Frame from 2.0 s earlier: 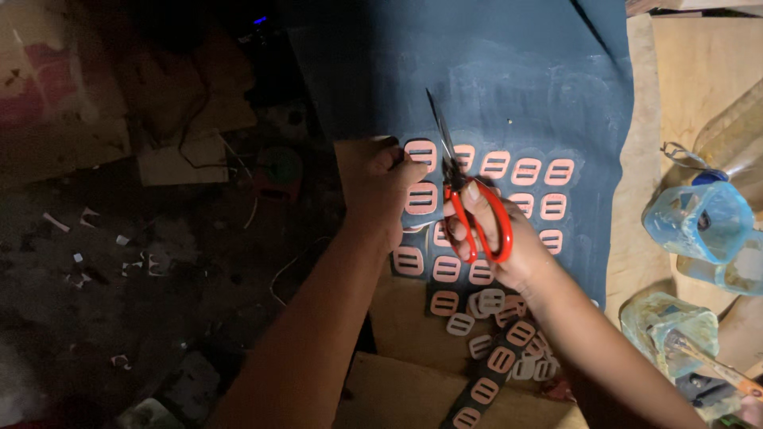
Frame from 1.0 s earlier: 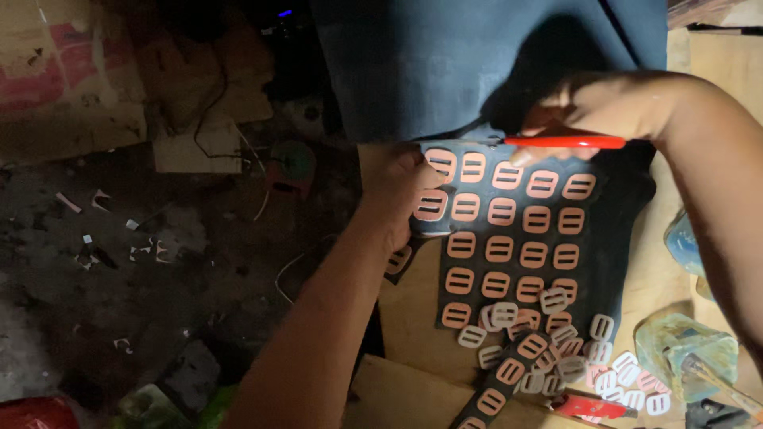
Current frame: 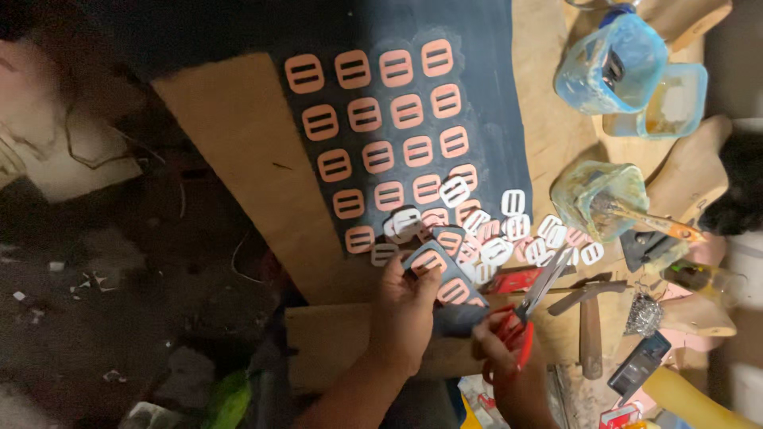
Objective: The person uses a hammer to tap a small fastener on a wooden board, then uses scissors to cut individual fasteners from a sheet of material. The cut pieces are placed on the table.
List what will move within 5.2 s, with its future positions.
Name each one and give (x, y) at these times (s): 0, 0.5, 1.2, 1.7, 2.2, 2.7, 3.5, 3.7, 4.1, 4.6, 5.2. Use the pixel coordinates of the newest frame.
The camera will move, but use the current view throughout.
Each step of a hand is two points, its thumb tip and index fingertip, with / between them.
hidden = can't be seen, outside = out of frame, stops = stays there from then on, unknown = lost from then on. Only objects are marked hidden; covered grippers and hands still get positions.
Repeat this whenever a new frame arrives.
red-handled scissors: (522, 315) (500, 342) (409, 247) (402, 251) (455, 284) (409, 302) (405, 281) (406, 279) (400, 256) (381, 216) (369, 194)
large dark sheet with pink buckles: (381, 48) (381, 48) (381, 48) (388, 42) (385, 42) (380, 42) (375, 40) (378, 39) (375, 38) (364, 30) (364, 30)
dark strip of pink buckles: (451, 290) (449, 323) (452, 301) stops
left hand: (435, 267)/(434, 253) (432, 302)/(435, 294) (365, 243)/(353, 233) (366, 238)/(368, 232) (368, 244)/(362, 240) (366, 239)/(368, 236) (362, 242)/(364, 237) (349, 212)/(349, 215) (346, 215)/(346, 203) (334, 215)/(334, 204) (329, 220)/(329, 208)
right hand: (482, 337)/(487, 330) (468, 384)/(476, 351) (423, 261)/(431, 243) (414, 270)/(418, 245) (442, 312)/(453, 293) (406, 321)/(400, 328) (401, 296)/(391, 308) (403, 292)/(391, 302) (396, 268)/(385, 279) (381, 230)/(381, 248) (366, 204)/(364, 228)

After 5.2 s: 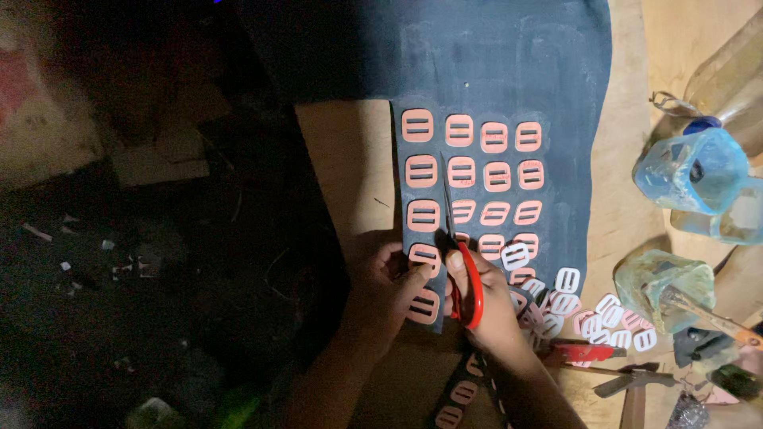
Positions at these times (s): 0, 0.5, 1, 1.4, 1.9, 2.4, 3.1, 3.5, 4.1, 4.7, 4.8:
red-handled scissors: (458, 244) (454, 225) (454, 204) (470, 154) (494, 110) (483, 101) (511, 169) outside outside outside outside
large dark sheet with pink buckles: (479, 100) (479, 100) (476, 97) (476, 93) (469, 88) (459, 92) (492, 105) stops
dark strip of pink buckles: (422, 216) (416, 221) (411, 222) (415, 225) (406, 228) (409, 231) (406, 253) (443, 354) outside outside outside
left hand: (430, 265)/(426, 252) (421, 274)/(427, 261) (409, 274)/(409, 262) (411, 282)/(412, 264) (398, 280)/(402, 266) (402, 282)/(408, 268) (400, 292)/(406, 277) (458, 372)/(460, 346) outside/(477, 419) outside/(455, 423) outside/(452, 422)
right hand: (456, 254)/(445, 274) (450, 231)/(437, 251) (461, 216)/(440, 234) (498, 148)/(464, 188) (511, 124)/(513, 138) (494, 112)/(510, 112) (502, 198)/(515, 187) outside outside outside outside

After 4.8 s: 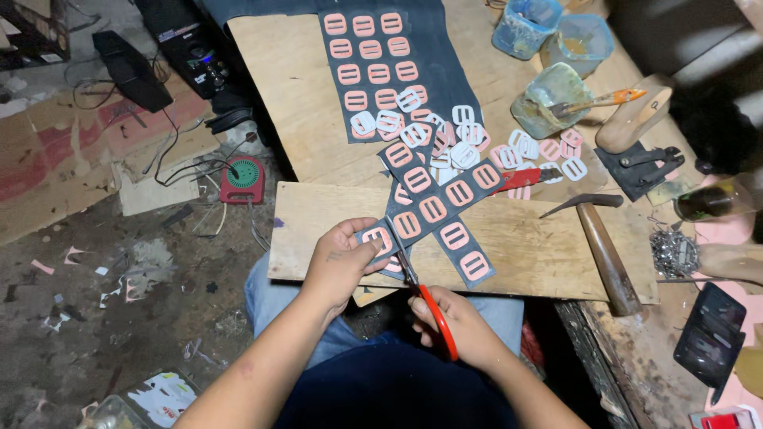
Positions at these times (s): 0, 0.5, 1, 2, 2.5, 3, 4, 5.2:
red-handled scissors: (420, 286) (420, 291) (429, 309) (442, 300) (418, 285) (426, 286) (445, 285) (454, 314)
dark strip of pink buckles: (433, 210) (428, 208) (442, 207) (424, 205) (418, 216) (432, 209) (426, 213) (418, 214)
pink buckle on dark square: hidden hidden hidden hidden hidden (381, 232) (373, 176) (373, 176)
left hand: (380, 241)/(379, 224) (374, 242)/(372, 227) (366, 183)/(360, 179) (390, 231)/(392, 221) (382, 243)/(389, 236) (384, 236)/(383, 218) (402, 235)/(386, 205) (394, 227)/(387, 204)
right hand: (415, 301)/(412, 312) (421, 304)/(424, 319) (426, 335)/(421, 324) (450, 315)/(432, 319) (422, 297)/(412, 304) (424, 295)/(417, 310) (450, 299)/(432, 306) (460, 330)/(441, 332)

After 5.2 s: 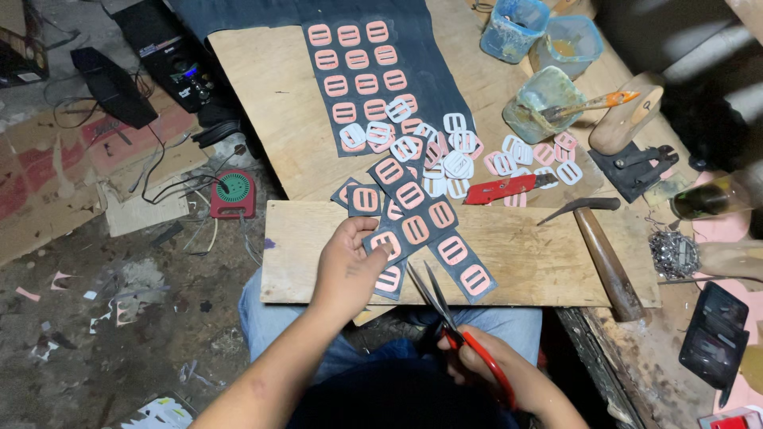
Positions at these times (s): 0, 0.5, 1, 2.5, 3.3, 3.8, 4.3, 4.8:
red-handled scissors: (455, 331) (423, 305) (430, 305) (432, 310) (427, 325) (483, 306) (484, 273) (523, 277)
dark strip of pink buckles: (441, 236) (441, 236) (441, 236) (441, 236) (441, 236) (441, 236) (436, 227) (463, 235)
dark strip of pink buckles: (414, 230) (410, 245) (416, 239) (399, 254) hidden hidden hidden hidden
pink buckle on dark square: hidden hidden (374, 262) (361, 211) stops
pink buckle on dark square: hidden hidden hidden hidden (401, 256) (405, 260) (381, 217) (380, 217)
left hand: (390, 246)/(381, 222) (382, 261)/(378, 242) (377, 256)/(369, 238) (388, 259)/(378, 230) (392, 224)/(374, 210) (400, 272)/(400, 239) (396, 243)/(383, 258) (448, 286)/(448, 280)
right hand: (463, 349)/(443, 349) (425, 323)/(414, 325) (428, 314)/(430, 334) (431, 334)/(422, 324) (424, 344)/(431, 349) (479, 332)/(492, 313) (471, 293)/(497, 277) (478, 316)/(494, 288)

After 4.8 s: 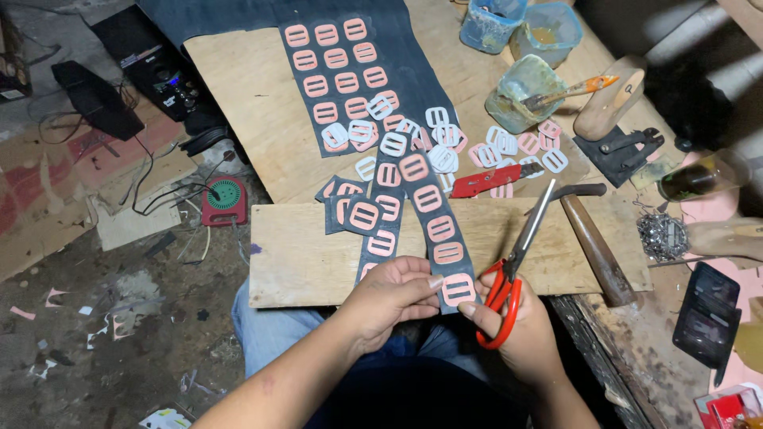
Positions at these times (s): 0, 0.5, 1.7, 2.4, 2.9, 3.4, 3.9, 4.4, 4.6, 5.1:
red-handled scissors: (510, 268) (506, 273) (423, 303) (420, 302) (457, 339) (456, 320) (435, 301) (437, 309) (437, 328) (496, 325)
pink buckle on dark square: hidden hidden hidden (362, 220) (350, 193) stops
left hand: (435, 281)/(435, 275) (443, 297)/(450, 260) (382, 240)/(378, 235) (367, 225)/(357, 206) (404, 254)/(398, 230) (409, 252)/(405, 215) (401, 269)/(402, 242) (377, 240)/(376, 216) (379, 226)/(379, 217) (419, 272)/(418, 241)
right hand: (467, 310)/(482, 281) (465, 304)/(471, 286) (427, 313)/(414, 322) (417, 315)/(417, 328) (456, 367)/(492, 365) (462, 332)/(446, 343) (436, 312)/(425, 323) (436, 322)/(436, 338) (432, 350)/(452, 356) (487, 347)/(482, 340)

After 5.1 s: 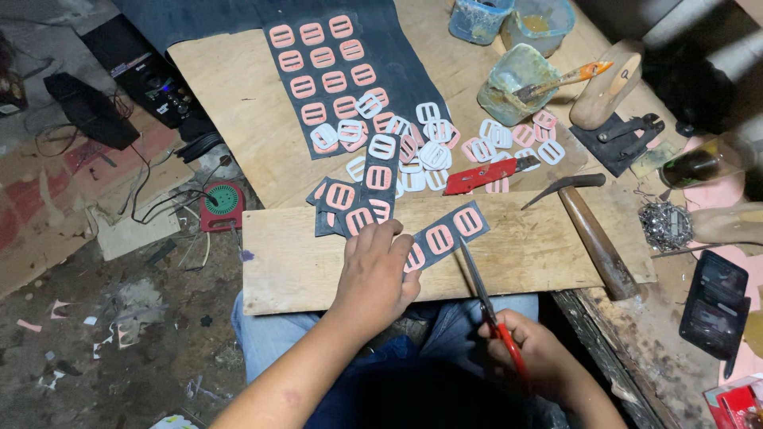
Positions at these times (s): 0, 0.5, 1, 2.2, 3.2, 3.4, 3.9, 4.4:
red-handled scissors: (495, 324) (454, 313) (448, 309) (440, 344) (440, 314) (439, 314) (438, 324) (507, 277)
dark strip of pink buckles: (439, 240) (431, 246) (432, 249) (434, 247) (405, 260) (404, 260) hidden hidden
pink buckle on dark square: hidden hidden hidden hidden (389, 271) (388, 271) (367, 219) (365, 224)
left hand: (411, 274)/(409, 243) (405, 274)/(404, 248) (406, 278)/(405, 249) (432, 266)/(429, 230) (396, 271)/(383, 240) (396, 271)/(383, 241) (371, 229)/(353, 195) (389, 316)/(374, 275)
right hand: (486, 346)/(482, 340) (457, 329)/(445, 335) (446, 323)/(437, 327) (439, 367)/(453, 364) (439, 337)/(432, 332) (436, 331)/(430, 332) (435, 338)/(444, 350) (499, 304)/(524, 283)

